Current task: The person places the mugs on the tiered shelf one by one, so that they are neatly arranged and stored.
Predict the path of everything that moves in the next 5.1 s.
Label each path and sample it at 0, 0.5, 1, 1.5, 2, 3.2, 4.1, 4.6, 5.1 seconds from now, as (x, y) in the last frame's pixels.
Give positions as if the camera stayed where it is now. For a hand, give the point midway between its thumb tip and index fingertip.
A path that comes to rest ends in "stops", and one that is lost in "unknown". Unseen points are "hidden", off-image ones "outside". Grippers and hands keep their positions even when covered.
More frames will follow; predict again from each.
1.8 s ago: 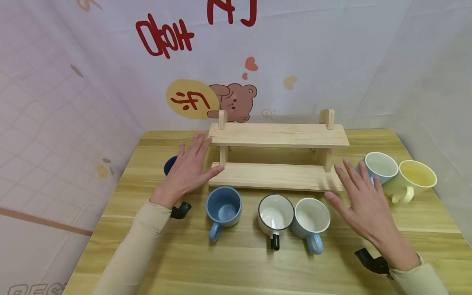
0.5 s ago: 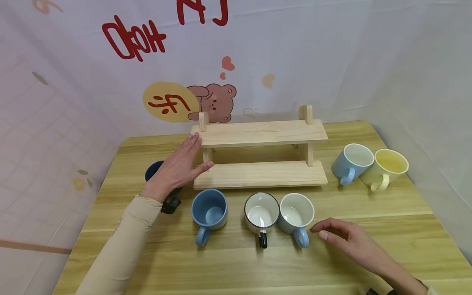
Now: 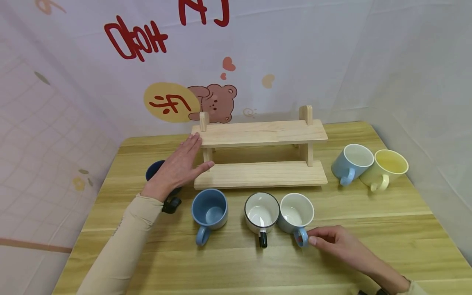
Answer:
light blue mug with white inside: (296, 216) (298, 211) (304, 195) (312, 150) (306, 126) (296, 117) stops
right hand: (307, 241) (310, 237) (322, 221) (327, 179) (315, 148) (298, 129) (315, 143) (314, 171) (300, 202)

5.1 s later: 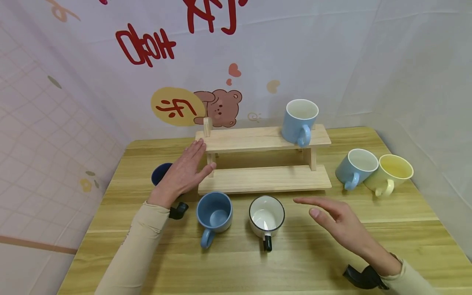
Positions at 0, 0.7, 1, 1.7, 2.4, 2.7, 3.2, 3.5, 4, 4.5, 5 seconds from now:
white mug with black rim and handle: (266, 218) (266, 218) (266, 218) (266, 218) (268, 221) (269, 219) (271, 212) (273, 196) (277, 169) (273, 144) (269, 128)
right hand: (305, 206) (294, 235) (288, 243) (276, 248) (275, 252) (282, 248) (291, 235) (292, 222) (291, 196) (282, 170) (273, 150)

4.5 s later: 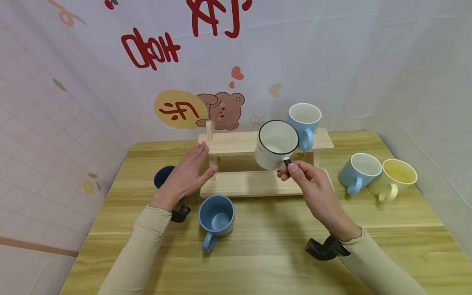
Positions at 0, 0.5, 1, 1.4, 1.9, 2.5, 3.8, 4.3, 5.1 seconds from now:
white mug with black rim and handle: (277, 145) (272, 129) (269, 124) stops
right hand: (286, 171) (277, 150) (270, 139) (268, 138) (267, 137) (269, 138) (292, 195) (294, 199) (294, 199)

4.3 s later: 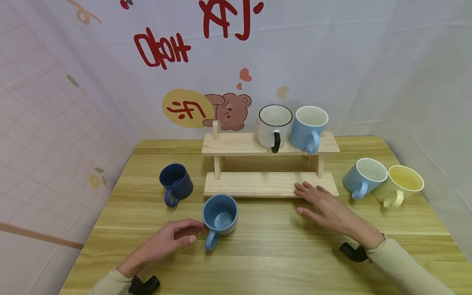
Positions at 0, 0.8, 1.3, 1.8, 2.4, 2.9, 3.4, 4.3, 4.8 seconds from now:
steel blue mug: (221, 217) (220, 217) (219, 213) (215, 197) (213, 163) (219, 144) (229, 131) (237, 123) (240, 122)
left hand: (199, 233) (212, 247) (202, 238) (197, 224) (200, 190) (211, 169) (224, 153) (236, 140) (241, 139)

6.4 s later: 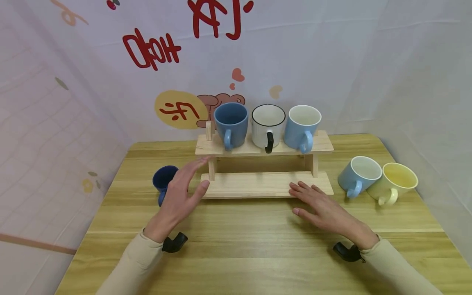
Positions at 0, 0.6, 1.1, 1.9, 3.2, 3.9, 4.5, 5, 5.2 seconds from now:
dark navy mug: (165, 180) (165, 180) (165, 180) (165, 180) (169, 183) (192, 178) (211, 177) (219, 175) (221, 175)
left hand: (207, 170) (171, 185) (156, 193) (158, 202) (161, 203) (184, 201) (207, 199) (218, 194) (221, 192)

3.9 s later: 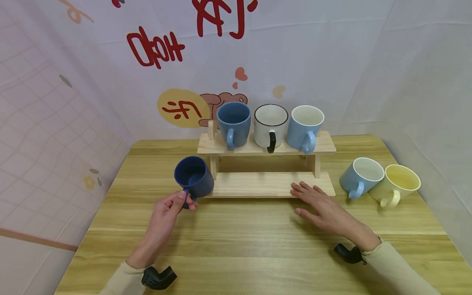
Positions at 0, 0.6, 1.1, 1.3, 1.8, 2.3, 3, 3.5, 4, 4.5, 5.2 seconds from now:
dark navy mug: (194, 177) (213, 177) (221, 174) (223, 174) stops
left hand: (186, 200) (209, 198) (220, 193) (222, 192) (227, 191) (226, 191) (201, 178) (203, 162) unknown

